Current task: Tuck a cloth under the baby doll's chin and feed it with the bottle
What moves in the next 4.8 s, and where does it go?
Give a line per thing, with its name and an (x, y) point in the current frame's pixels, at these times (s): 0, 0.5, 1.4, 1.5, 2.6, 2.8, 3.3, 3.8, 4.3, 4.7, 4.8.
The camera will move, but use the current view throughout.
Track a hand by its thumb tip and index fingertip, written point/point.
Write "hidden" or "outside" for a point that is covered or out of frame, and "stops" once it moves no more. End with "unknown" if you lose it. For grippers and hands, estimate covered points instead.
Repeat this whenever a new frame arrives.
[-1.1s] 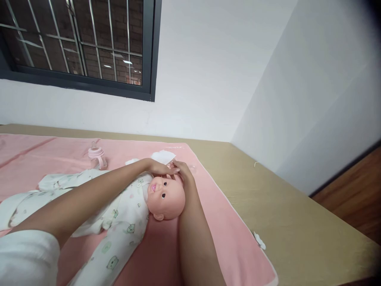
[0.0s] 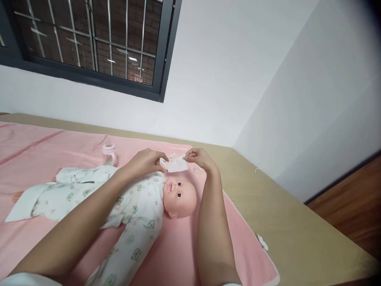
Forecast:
white cloth wipe: (176, 164) (167, 160) (166, 167) (166, 165) (159, 193) (159, 193) (159, 186) (162, 182) (164, 185) (164, 190) (164, 189)
left hand: (164, 167)/(167, 162) (165, 160)/(168, 144) (167, 165)/(160, 165) (168, 164)/(164, 163) (168, 190)/(159, 185) (166, 188)/(158, 184) (163, 181)/(163, 181) (166, 176)/(167, 177) (170, 179)/(167, 180) (170, 185)/(163, 185) (170, 183)/(162, 182)
right hand: (183, 159)/(186, 157) (173, 153)/(164, 155) (177, 153)/(169, 148) (176, 152)/(169, 147) (179, 165)/(178, 164) stops

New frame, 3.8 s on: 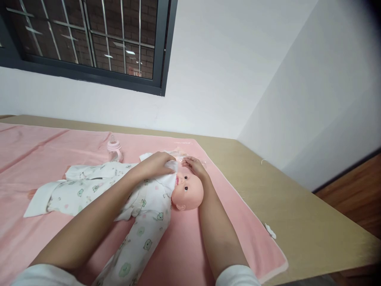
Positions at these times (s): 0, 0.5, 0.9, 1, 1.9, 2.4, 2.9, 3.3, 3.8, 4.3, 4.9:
white cloth wipe: (168, 176) (170, 179) (171, 184) (171, 183) (167, 186) (167, 187) (165, 181) (169, 179) (170, 178) (171, 186) (171, 181)
left hand: (172, 171)/(173, 172) (176, 173)/(174, 174) (177, 179)/(170, 179) (177, 177)/(169, 177) (172, 181)/(168, 180) (172, 182)/(167, 180) (170, 175)/(166, 174) (174, 173)/(172, 173) (176, 173)/(171, 174) (179, 180)/(173, 182) (177, 175)/(178, 178)

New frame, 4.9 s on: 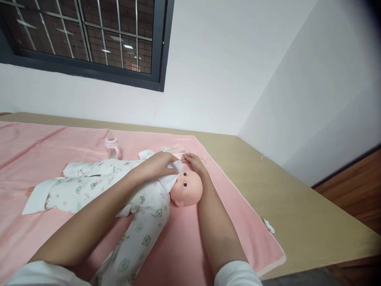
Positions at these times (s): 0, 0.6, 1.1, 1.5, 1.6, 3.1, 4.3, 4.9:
white cloth wipe: (170, 177) (168, 175) (166, 186) (167, 186) (166, 185) (170, 184) (167, 166) (165, 153)
left hand: (176, 171)/(177, 174) (174, 166)/(169, 168) (170, 178)/(165, 178) (169, 178)/(167, 179) (169, 177)/(167, 179) (175, 176)/(171, 176) (171, 158)/(172, 160) (166, 145)/(171, 144)
right hand: (183, 157)/(183, 156) (183, 156)/(183, 156) (183, 156)/(183, 156) (182, 156)/(183, 156) (183, 156)/(183, 156) (182, 156)/(183, 156) (184, 154)/(183, 153) (173, 146)/(168, 134)

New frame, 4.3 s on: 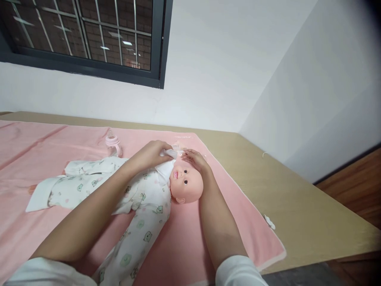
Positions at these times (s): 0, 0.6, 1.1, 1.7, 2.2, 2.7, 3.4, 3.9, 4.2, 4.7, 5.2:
white cloth wipe: (167, 164) (166, 151) (164, 150) (166, 145) (185, 146) (178, 145) (177, 148) stops
baby bottle with pink handles: (113, 144) (113, 144) (113, 144) (113, 144) (113, 144) (113, 144) (113, 144) (106, 143) (106, 142) (105, 140) (148, 137)
clear bottle cap: (205, 155) (205, 155) (205, 155) (205, 155) (205, 155) (205, 155) (205, 155) (205, 154) (205, 154) (205, 157) (180, 118)
left hand: (171, 156)/(172, 157) (166, 142)/(171, 141) (166, 143)/(169, 143) (157, 139)/(159, 133) (107, 134)/(101, 129) (96, 121)/(97, 136) (108, 142)/(103, 139) (113, 148)/(113, 137) (115, 148)/(112, 139) (118, 145)/(114, 135) (155, 144)/(156, 128)
right hand: (185, 152)/(184, 151) (174, 143)/(168, 131) (170, 146)/(170, 140) (174, 139)/(179, 142) (190, 141)/(192, 137) (184, 147)/(183, 139) (186, 147)/(184, 144) (192, 150)/(189, 146) (203, 151)/(201, 147) (201, 155)/(208, 151) (175, 122)/(182, 108)

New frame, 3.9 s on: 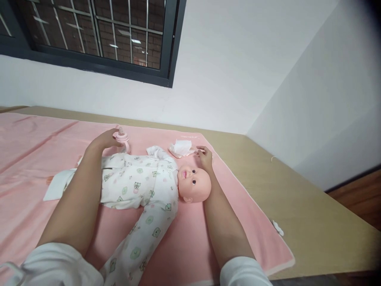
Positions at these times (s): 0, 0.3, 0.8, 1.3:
baby bottle with pink handles: (121, 140) (121, 139) (122, 138) (168, 137)
clear bottle cap: (213, 155) (213, 155) (212, 158) (193, 119)
left hand: (122, 145)/(122, 134) (124, 145)/(122, 136) (127, 143)/(124, 132) (165, 143)/(167, 127)
right hand: (199, 151)/(196, 147) (210, 152)/(209, 148) (207, 156)/(215, 153) (187, 122)/(194, 108)

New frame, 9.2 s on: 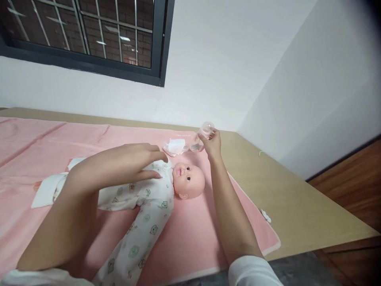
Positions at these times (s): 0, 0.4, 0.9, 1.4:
baby bottle with pink handles: (201, 140) (166, 143) (156, 146) (139, 135)
clear bottle cap: (207, 130) (172, 127) (165, 131) (200, 126)
left hand: (159, 172)/(164, 166) (160, 152)/(164, 133) (148, 154)/(155, 141) (141, 142)/(142, 124)
right hand: (199, 134)/(208, 128) (160, 136)/(170, 126) (154, 136)/(163, 129) (193, 128)/(199, 125)

